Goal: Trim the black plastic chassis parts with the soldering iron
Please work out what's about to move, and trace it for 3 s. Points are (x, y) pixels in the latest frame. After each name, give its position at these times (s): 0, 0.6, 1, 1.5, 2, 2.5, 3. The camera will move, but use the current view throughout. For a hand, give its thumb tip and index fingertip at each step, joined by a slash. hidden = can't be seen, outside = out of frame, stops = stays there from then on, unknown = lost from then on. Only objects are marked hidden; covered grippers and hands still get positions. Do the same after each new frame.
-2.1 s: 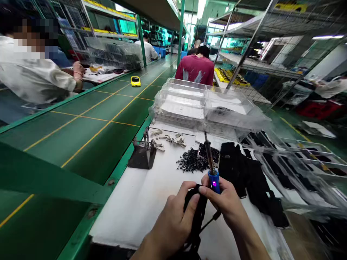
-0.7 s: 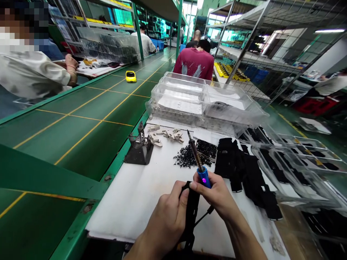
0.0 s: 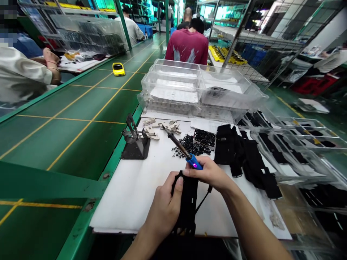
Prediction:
blue-handled soldering iron: (190, 159) (186, 161) (186, 162) (193, 154) (203, 150) (207, 178) (209, 176)
black plastic chassis: (186, 204) (184, 206) (184, 205) (195, 193) (161, 196) (148, 205) (152, 200)
left hand: (184, 177)/(189, 179) (181, 177)/(184, 171) (182, 179)/(183, 168) (199, 204)/(187, 171) (170, 190)/(172, 168) (136, 203)/(168, 184) (143, 201)/(171, 180)
right hand: (183, 173)/(192, 175) (180, 171)/(189, 175) (180, 171)/(189, 176) (191, 166)/(201, 168) (197, 160)/(204, 169) (210, 184)/(215, 189) (213, 181)/(215, 183)

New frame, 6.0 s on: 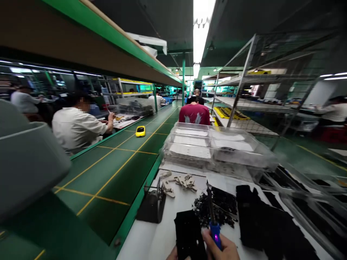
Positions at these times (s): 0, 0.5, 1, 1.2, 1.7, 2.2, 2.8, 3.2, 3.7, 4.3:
blue-handled soldering iron: hidden (172, 181) (219, 210) (236, 236) (245, 233) outside outside outside (239, 243) (232, 226)
black plastic chassis: hidden hidden hidden (203, 249) outside outside outside outside outside (218, 253)
beige plastic door panel piece: hidden hidden (202, 206) (212, 224) (224, 227) (225, 253) outside (225, 255) (226, 233) hidden

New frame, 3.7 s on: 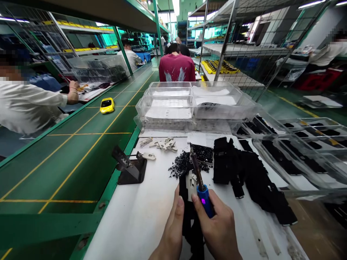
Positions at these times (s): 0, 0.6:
blue-handled soldering iron: (202, 190) (196, 180)
black plastic chassis: (191, 220) (179, 204)
left hand: (179, 198)/(182, 185) (178, 192)/(183, 177)
right hand: (194, 197)/(199, 211) (184, 191)/(185, 197)

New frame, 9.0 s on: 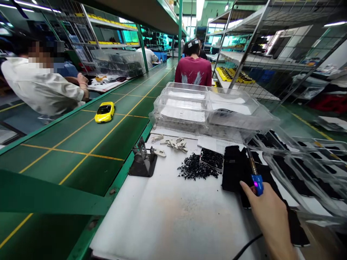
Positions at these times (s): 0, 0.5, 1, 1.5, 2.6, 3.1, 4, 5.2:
blue-handled soldering iron: (256, 176) (244, 177) outside (242, 182) (189, 173) (209, 180) (214, 184) (208, 185)
black plastic chassis: (234, 172) (234, 170) (242, 201) (198, 232) (163, 215) (179, 214) (191, 221) (189, 223)
right hand: (245, 181)/(257, 195) (237, 183)/(242, 193) (298, 223)/(330, 242) (224, 190)/(233, 202) (180, 182)/(184, 187) (197, 190)/(199, 197) (200, 188)/(199, 194) (197, 189)/(197, 196)

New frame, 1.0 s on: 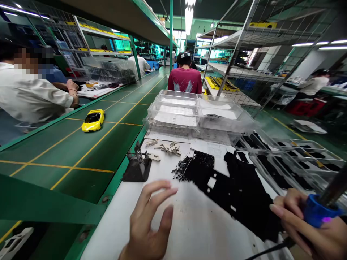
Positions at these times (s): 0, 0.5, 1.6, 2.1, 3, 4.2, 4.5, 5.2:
blue-handled soldering iron: (323, 206) (229, 178) (183, 175) (201, 180) (205, 182) (200, 183) (198, 182) (196, 191)
black plastic chassis: (230, 195) (192, 228) (159, 217) (174, 214) (185, 218) (184, 220) (183, 221) (181, 224)
left hand: (178, 196)/(186, 179) (197, 223)/(197, 218) (156, 207)/(170, 194) (172, 206)/(185, 195) (188, 211)/(195, 209) (186, 210)/(191, 207) (183, 211)/(189, 212) (184, 214)/(189, 207)
right hand: (272, 207)/(297, 220) (215, 187)/(222, 197) (174, 184)/(179, 188) (191, 189)/(192, 196) (193, 186)/(192, 192) (190, 188)/(190, 194) (188, 188)/(189, 195) (190, 192)/(186, 194)

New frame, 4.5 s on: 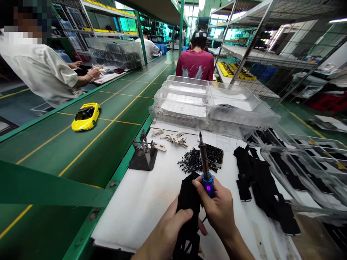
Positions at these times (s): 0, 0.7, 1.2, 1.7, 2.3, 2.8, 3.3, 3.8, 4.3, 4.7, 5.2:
blue-handled soldering iron: (207, 177) (205, 187) (209, 179) (199, 171) (203, 169) (200, 168) (228, 181) (227, 195) (228, 197) (232, 199) (233, 192)
black plastic chassis: (189, 215) (187, 218) (187, 216) (177, 215) (181, 203) (165, 215) (163, 193) (168, 207) (172, 209) stops
left hand: (190, 206)/(195, 206) (191, 209)/(195, 201) (188, 221)/(203, 232) (177, 209)/(192, 198) (186, 220)/(176, 180) (176, 209)/(186, 179) (169, 193)/(174, 185) (174, 198)/(179, 195) (178, 201)/(183, 198) (182, 202)/(185, 200) (182, 198)/(183, 197)
right hand: (196, 183)/(197, 189) (198, 187)/(193, 188) (194, 181)/(193, 185) (190, 177)/(197, 177) (193, 177)/(206, 189) (191, 175)/(200, 191) (225, 189)/(225, 197) (233, 203)/(237, 209) (233, 203)/(240, 211) (238, 206)/(248, 215) (240, 199)/(244, 204)

